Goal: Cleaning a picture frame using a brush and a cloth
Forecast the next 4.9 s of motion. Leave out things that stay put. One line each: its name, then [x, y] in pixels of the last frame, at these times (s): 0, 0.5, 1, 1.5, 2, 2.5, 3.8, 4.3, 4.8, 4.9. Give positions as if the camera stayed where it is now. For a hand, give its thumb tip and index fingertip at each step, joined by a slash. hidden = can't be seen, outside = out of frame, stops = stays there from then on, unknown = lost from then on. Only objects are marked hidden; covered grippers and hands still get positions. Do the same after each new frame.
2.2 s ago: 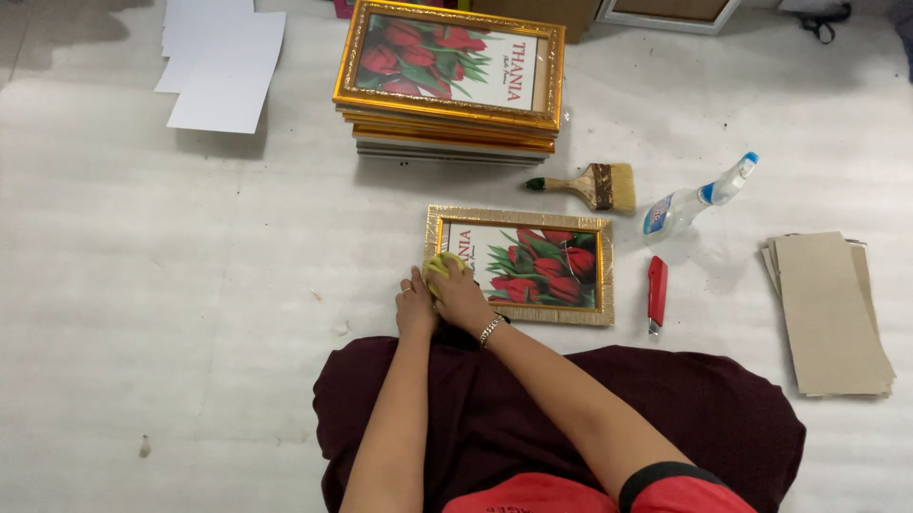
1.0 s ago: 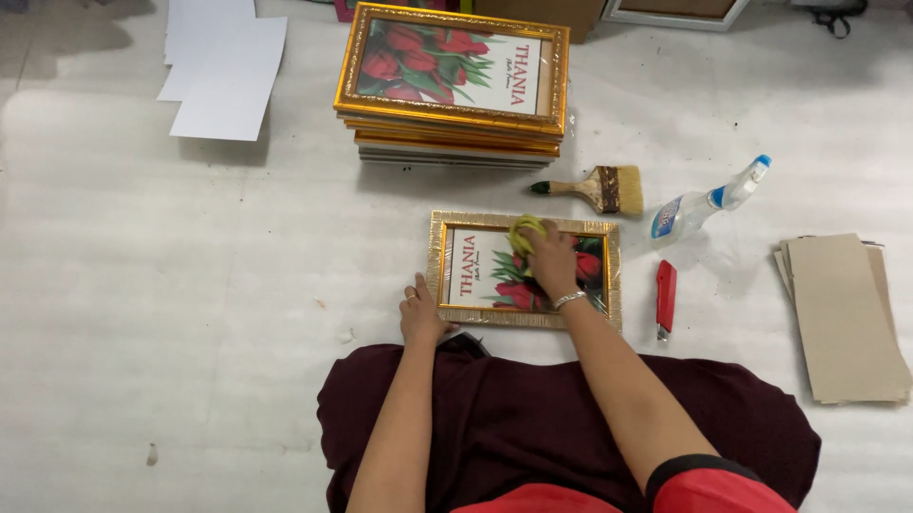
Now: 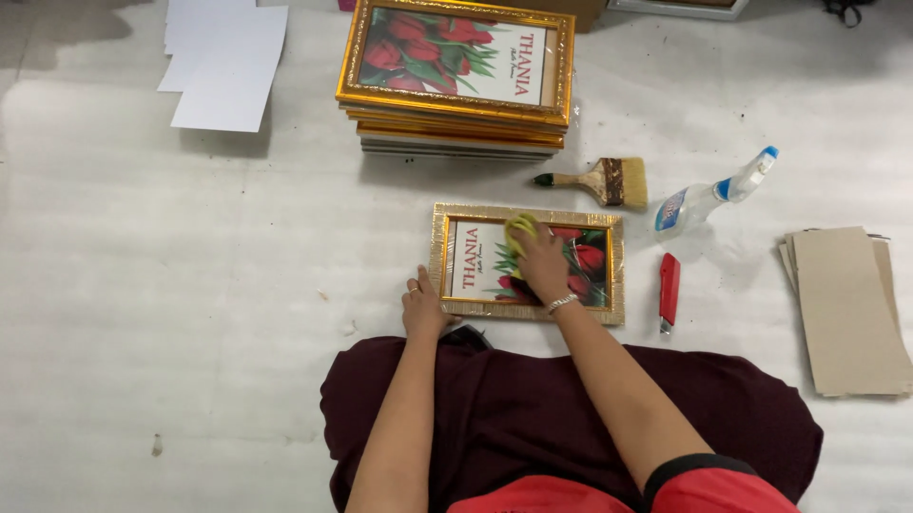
yellow cloth with black strap: [522, 234] [514, 246] [549, 267] [485, 270] [463, 266] [477, 269] [483, 236] [504, 256] [512, 258] [514, 276]
left hand: [458, 324]/[418, 268] [455, 321]/[417, 267] [457, 320]/[416, 269] [511, 275]/[501, 261] [460, 281]/[470, 272] [477, 284]/[483, 264] [488, 247]/[492, 231] [504, 254]/[511, 251] [512, 285]/[518, 262] [512, 297]/[521, 280]
right hand: [524, 257]/[514, 231] [501, 270]/[501, 244] [548, 294]/[541, 269] [501, 283]/[502, 258] [626, 304]/[623, 289] [602, 301]/[607, 270] [604, 294]/[603, 271] [607, 292]/[603, 270] stops

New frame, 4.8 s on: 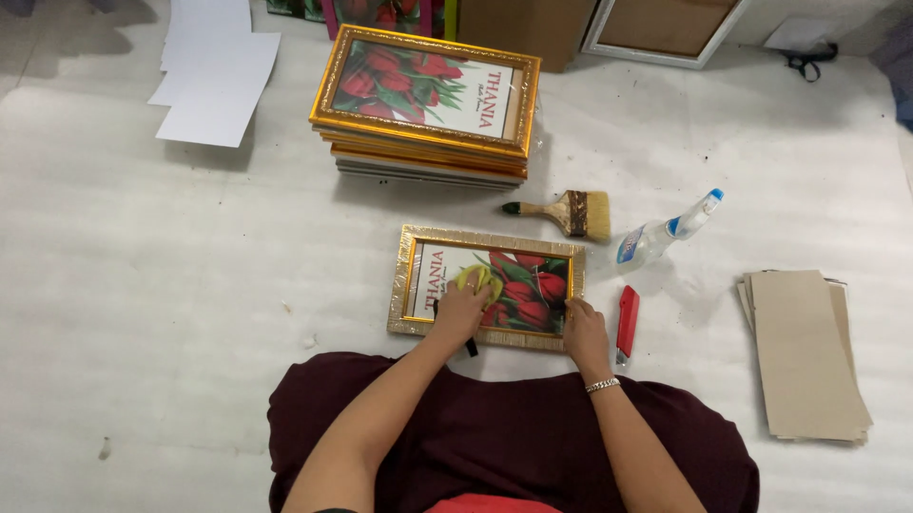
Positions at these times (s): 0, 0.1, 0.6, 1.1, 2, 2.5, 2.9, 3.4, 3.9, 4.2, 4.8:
yellow cloth with black strap: [479, 285] [480, 302] [497, 254] [507, 311] [526, 307] [544, 291] [551, 301] [556, 284] [462, 307] [425, 298] [544, 301]
left hand: [479, 311]/[486, 289] [477, 323]/[486, 307] [492, 266]/[499, 249] [498, 329]/[515, 311] [519, 325]/[531, 305] [539, 308]/[553, 293] [538, 313]/[557, 300] [562, 293]/[569, 287] [451, 323]/[469, 304] [417, 314]/[432, 297] [545, 311]/[553, 305]

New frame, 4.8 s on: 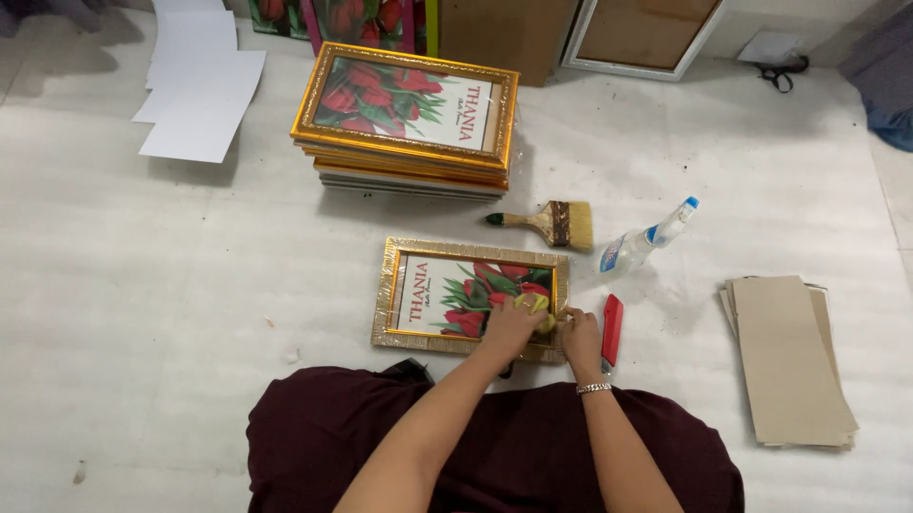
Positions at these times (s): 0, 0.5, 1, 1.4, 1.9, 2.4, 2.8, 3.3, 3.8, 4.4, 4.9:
yellow cloth with black strap: [534, 311] [424, 283] [532, 303] [414, 278] [544, 304] [416, 276] [502, 284] [460, 276] [481, 273] [441, 269] [489, 264]
left hand: [534, 321]/[543, 315] [430, 299]/[431, 278] [538, 319]/[545, 313] [411, 297]/[417, 277] [549, 322]/[559, 310] [415, 298]/[418, 276] [510, 304]/[512, 284] [458, 292]/[468, 274] [490, 292]/[490, 269] [436, 285]/[447, 264] [500, 284]/[496, 255]

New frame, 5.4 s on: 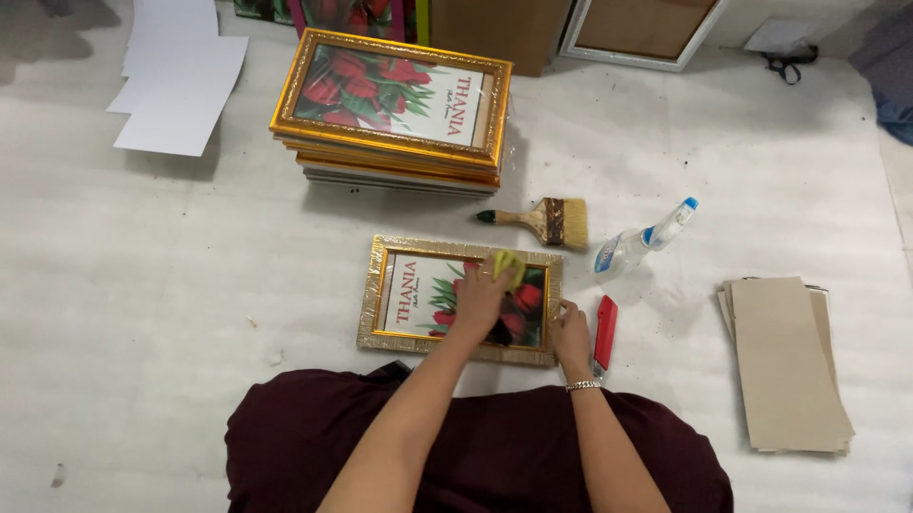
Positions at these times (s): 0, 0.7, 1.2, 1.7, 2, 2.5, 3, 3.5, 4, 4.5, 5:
yellow cloth with black strap: [505, 269] [459, 260] [507, 282] [419, 267] [520, 290] [414, 284] [510, 307] [429, 307] [502, 312] [459, 297] [481, 287]
left hand: [500, 291]/[512, 271] [470, 283]/[469, 255] [502, 301]/[512, 279] [431, 290]/[427, 263] [522, 316]/[530, 289] [413, 308]/[419, 282] [512, 329]/[519, 308] [417, 322]/[435, 309] [499, 327]/[509, 315] [451, 312]/[466, 301] [481, 305]/[489, 285]

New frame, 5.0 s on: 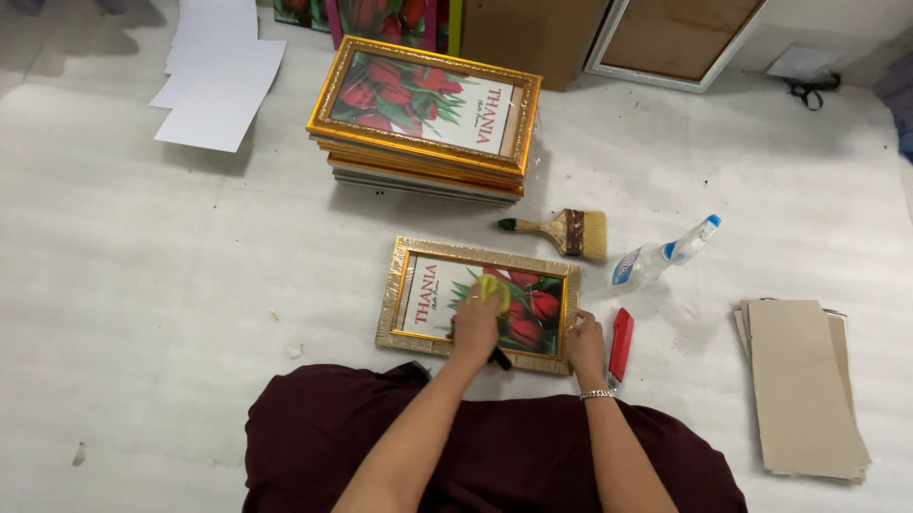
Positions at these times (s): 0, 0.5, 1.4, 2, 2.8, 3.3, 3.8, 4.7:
yellow cloth with black strap: [491, 295] [501, 291] [532, 288] [452, 257] [422, 271] [552, 316] [421, 296] [536, 334]
left hand: [490, 313]/[499, 293] [496, 305]/[508, 289] [527, 301]/[537, 288] [465, 273]/[459, 246] [424, 288]/[429, 269] [546, 335]/[559, 315] [414, 311]/[428, 291] [538, 344]/[542, 339]

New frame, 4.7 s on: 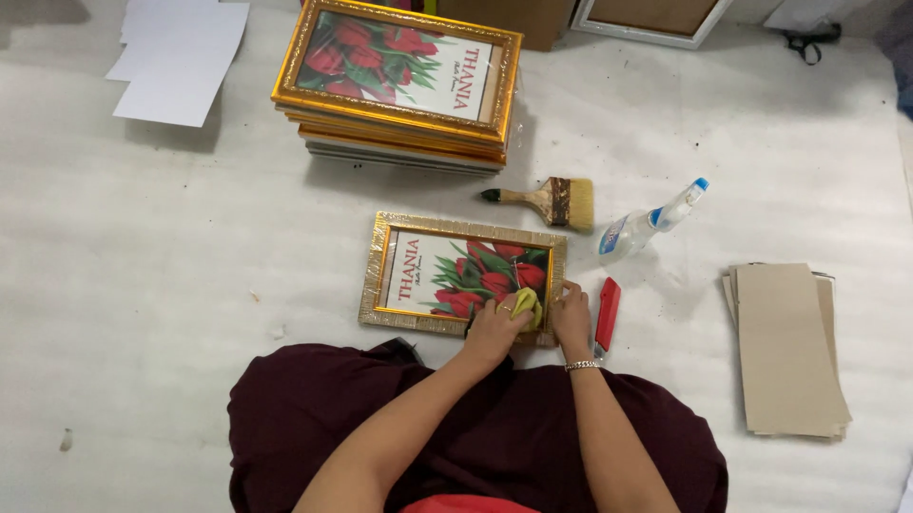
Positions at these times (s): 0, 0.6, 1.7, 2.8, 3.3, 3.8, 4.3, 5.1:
yellow cloth with black strap: [522, 308] [537, 277] [478, 276] [440, 251] [411, 255] [400, 297] [401, 228] [474, 256]
left hand: [524, 318]/[528, 312] [533, 287]/[539, 281] [472, 289]/[485, 272] [434, 259]/[444, 246] [405, 270]/[413, 250] [393, 312]/[402, 293] [406, 246]/[399, 222] [471, 267]/[481, 248]

